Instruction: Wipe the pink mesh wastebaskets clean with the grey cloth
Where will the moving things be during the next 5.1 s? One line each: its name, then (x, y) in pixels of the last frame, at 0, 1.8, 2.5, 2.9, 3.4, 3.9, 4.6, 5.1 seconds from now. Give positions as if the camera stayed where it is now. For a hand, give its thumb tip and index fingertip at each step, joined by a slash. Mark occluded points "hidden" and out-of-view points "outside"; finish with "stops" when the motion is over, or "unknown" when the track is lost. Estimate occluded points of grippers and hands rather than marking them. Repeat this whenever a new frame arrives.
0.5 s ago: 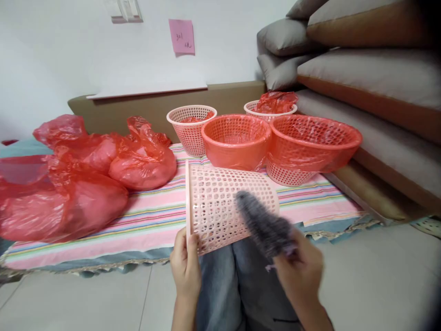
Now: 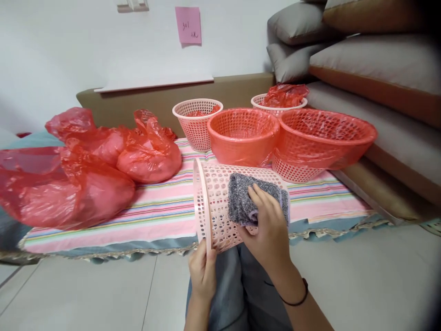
grey cloth with purple trim: (255, 200) (230, 208) (231, 209) (234, 214) (281, 196) (232, 204) (260, 196) (278, 199)
right hand: (239, 219)/(245, 190) (229, 230)/(209, 203) (225, 227)/(209, 202) (231, 234)/(212, 211) (282, 207)/(279, 187) (227, 223)/(209, 199) (250, 209)/(239, 186) (273, 213)/(261, 192)

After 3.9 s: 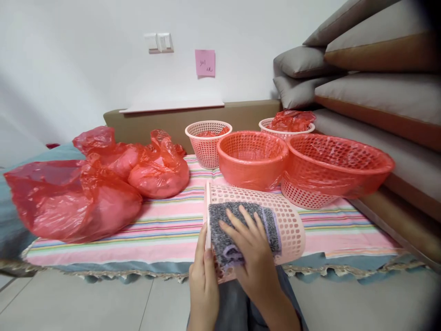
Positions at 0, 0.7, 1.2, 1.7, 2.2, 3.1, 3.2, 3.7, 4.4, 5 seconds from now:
grey cloth with purple trim: (243, 232) (272, 224) (291, 229) (307, 241) (309, 251) (247, 236) (252, 237) (307, 227) (309, 234) (308, 235)
left hand: (205, 246)/(203, 227) (206, 252)/(205, 234) (207, 258)/(213, 239) (209, 230)/(213, 219) (215, 221)/(208, 205) (213, 226)/(211, 206) (213, 226)/(211, 208) (213, 241)/(208, 220) unknown
right hand: (236, 252)/(218, 224) (261, 238)/(249, 212) (286, 245)/(272, 219) (298, 256)/(286, 230) (300, 267)/(289, 240) (241, 256)/(222, 228) (249, 255)/(230, 227) (299, 238)/(292, 214) (298, 245)/(290, 221) (299, 247)/(291, 222)

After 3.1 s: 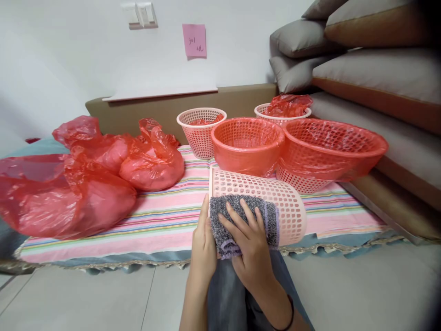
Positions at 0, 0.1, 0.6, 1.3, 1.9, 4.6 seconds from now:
grey cloth with purple trim: (243, 223) (248, 224) (302, 212) (303, 218) (302, 218) (298, 216)
left hand: (208, 216)/(206, 196) (208, 216)/(206, 198) (209, 230)/(204, 210) unknown
right hand: (237, 243)/(217, 217) (245, 241)/(226, 215) (293, 222)/(287, 200) (292, 228)/(286, 206) (293, 230)/(286, 207) (278, 223)/(280, 203)

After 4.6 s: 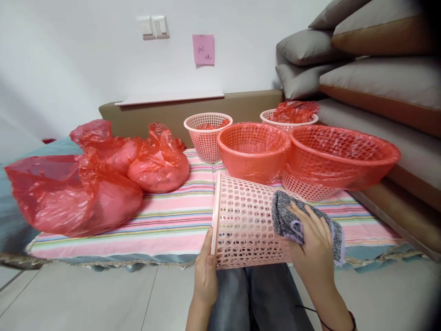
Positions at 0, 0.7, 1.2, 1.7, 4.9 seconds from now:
right hand: (284, 229)/(286, 209) (287, 230)/(287, 210) (293, 234)/(284, 212) (298, 239)/(289, 216) (297, 230)/(288, 208)

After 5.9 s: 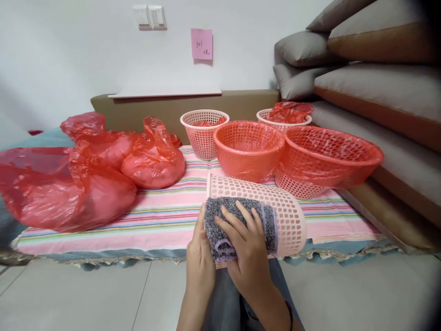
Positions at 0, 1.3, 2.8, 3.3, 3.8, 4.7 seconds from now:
grey cloth with purple trim: (239, 227) (240, 218) (245, 207) (237, 217) (295, 216) (299, 224)
left hand: (202, 227)/(204, 205) (198, 241)/(204, 223) (221, 165)/(217, 166) (223, 169)/(215, 171) unknown
right hand: (231, 244)/(213, 219) (237, 241)/(214, 214) (244, 229)/(228, 195) (228, 234)/(212, 215) (285, 228)/(276, 206) (285, 232)/(294, 210)

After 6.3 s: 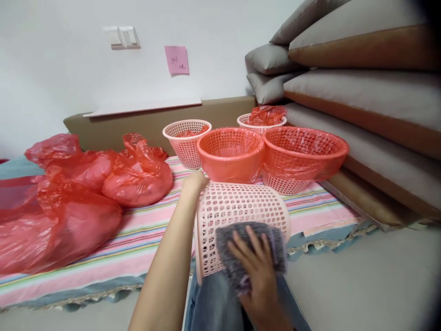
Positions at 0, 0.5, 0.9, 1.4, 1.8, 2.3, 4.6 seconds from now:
pink mesh wastebasket: (241, 224) (242, 229) (250, 242) (244, 242) (241, 242) (235, 254) hidden
grey cloth with purple trim: (249, 251) (294, 227) (254, 250) (297, 241) (271, 280) (301, 246) (298, 207)
left hand: (211, 182)/(205, 180) (214, 180)/(210, 182) (210, 194)/(212, 187) (221, 238)/(216, 211) (217, 248)/(202, 223) (200, 282)/(168, 259) unknown
right hand: (238, 276)/(229, 244) (284, 236)/(284, 214) (248, 271)/(230, 236) (289, 252)/(291, 227) (270, 314)/(252, 266) (296, 260)/(293, 231) (294, 213)/(291, 209)

